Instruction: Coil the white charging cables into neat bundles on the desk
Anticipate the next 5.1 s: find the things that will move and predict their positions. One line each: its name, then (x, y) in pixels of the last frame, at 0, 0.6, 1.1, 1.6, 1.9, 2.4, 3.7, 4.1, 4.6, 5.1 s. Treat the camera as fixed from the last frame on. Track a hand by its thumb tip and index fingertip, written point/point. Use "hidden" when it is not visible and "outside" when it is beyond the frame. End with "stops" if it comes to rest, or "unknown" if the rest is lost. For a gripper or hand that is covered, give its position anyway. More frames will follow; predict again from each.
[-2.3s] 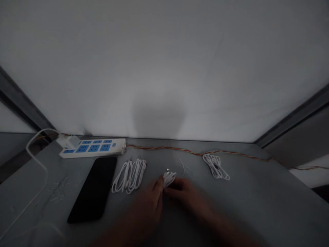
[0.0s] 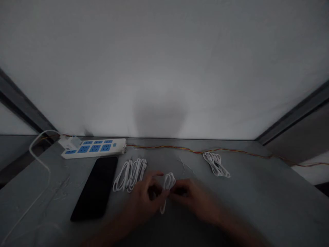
white charging cable: (167, 190) (168, 195) (170, 184) (220, 151) (225, 158) (229, 166) stops
white charging cable: (137, 173) (137, 173) (137, 173) (140, 164) (142, 165) (154, 169) (162, 189) (163, 190) (168, 183) (168, 183)
left hand: (166, 190)/(165, 179) (161, 193)/(170, 187) (164, 192)/(165, 195) (143, 173)/(146, 164) (140, 176)/(147, 166) (149, 169)/(152, 160) (164, 182)/(164, 174) (162, 182)/(167, 177) (146, 167)/(144, 159) (144, 164)/(144, 160)
right hand: (168, 194)/(165, 200) (170, 192)/(169, 198) (168, 188)/(163, 187) (212, 149)/(212, 150) (222, 154)/(224, 160) (177, 171)/(172, 168) (164, 185)/(164, 171) (164, 185)/(160, 173) (186, 170)/(181, 164) (192, 168)/(188, 165)

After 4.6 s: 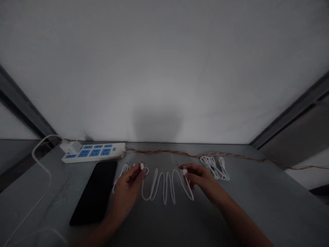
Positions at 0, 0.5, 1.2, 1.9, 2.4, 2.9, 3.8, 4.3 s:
white charging cable: (166, 187) (166, 186) (163, 179) (161, 179) (160, 178) (161, 177) (159, 173) (160, 173)
left hand: (145, 170)/(143, 163) (143, 167)/(143, 164) (152, 184)/(150, 187) (153, 183)/(160, 175) (147, 181)/(156, 172) (146, 182)/(154, 176) (147, 185)/(156, 180) (147, 186)/(157, 183)
right hand: (183, 173)/(178, 167) (189, 171)/(185, 169) (181, 180)/(178, 177) (178, 181)/(177, 180) (178, 179)/(176, 179) (175, 183)/(174, 183) (176, 185)/(172, 181) (175, 186)/(171, 182)

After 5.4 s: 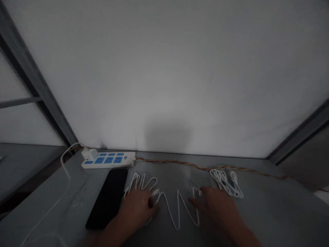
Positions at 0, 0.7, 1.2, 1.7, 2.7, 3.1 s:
white charging cable: (178, 207) (175, 185) (173, 177) (174, 173) (173, 190) (168, 195)
left hand: (157, 200)/(152, 206) (142, 171)/(140, 178) (136, 165)/(134, 174) (135, 166)/(134, 171) (143, 167)/(147, 168) (159, 184)/(158, 178)
right hand: (192, 196)/(200, 197) (200, 171)/(199, 181) (201, 173)/(202, 178) (204, 170)/(203, 170) (198, 172)/(192, 178) (176, 195)/(168, 194)

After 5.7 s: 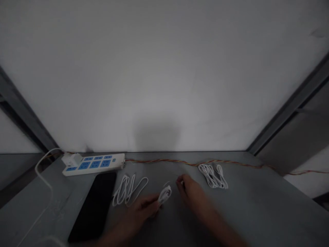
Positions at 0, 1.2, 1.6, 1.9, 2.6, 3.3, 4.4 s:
thin white twist tie: (168, 183) (158, 190) (156, 193) (158, 193) hidden hidden hidden
right hand: (179, 181)/(177, 183) (167, 208)/(160, 202) (163, 206)/(156, 206) (160, 206)/(155, 212) (162, 210)/(158, 214) (161, 198)/(161, 208) (162, 195)/(162, 206)

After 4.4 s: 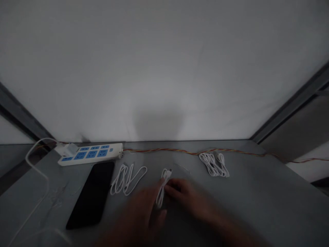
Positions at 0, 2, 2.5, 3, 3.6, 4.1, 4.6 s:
white charging cable: (163, 187) (163, 203) (227, 155) (236, 167) (235, 170) stops
white charging cable: (126, 179) (126, 179) (133, 172) (134, 174) (138, 181) (153, 192) (155, 200)
left hand: (158, 208)/(163, 181) (158, 195)/(164, 187) (139, 178)/(142, 172) (137, 180)/(136, 174) (132, 171)/(133, 164) (138, 186)/(147, 182) (147, 198)/(159, 194)
right hand: (161, 185)/(161, 196) (167, 202)/(165, 208) (226, 155)/(232, 164) (239, 149)/(238, 158) (174, 178)/(171, 183) (164, 193)/(154, 191) (171, 202)/(158, 201)

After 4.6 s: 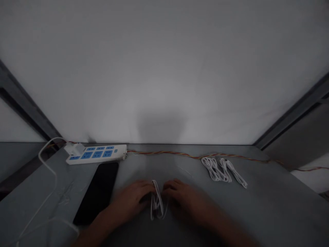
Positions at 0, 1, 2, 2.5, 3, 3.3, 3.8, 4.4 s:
white charging cable: (157, 200) (158, 192) (158, 192) (158, 193) (159, 191) (159, 186) (162, 186) (162, 187)
left hand: (149, 198)/(161, 195) (152, 181)/(151, 188) (149, 180)/(147, 172) (150, 181)/(148, 186) (145, 174)/(148, 177) (140, 167)/(141, 171) (146, 175)/(141, 164) (142, 184)/(145, 174)
right hand: (173, 203)/(160, 202) (179, 201)/(179, 195) (177, 194)/(183, 193) (178, 196)/(184, 194) (178, 196)/(185, 194) (183, 186)/(192, 185) (185, 177)/(196, 181) (190, 165)/(190, 175)

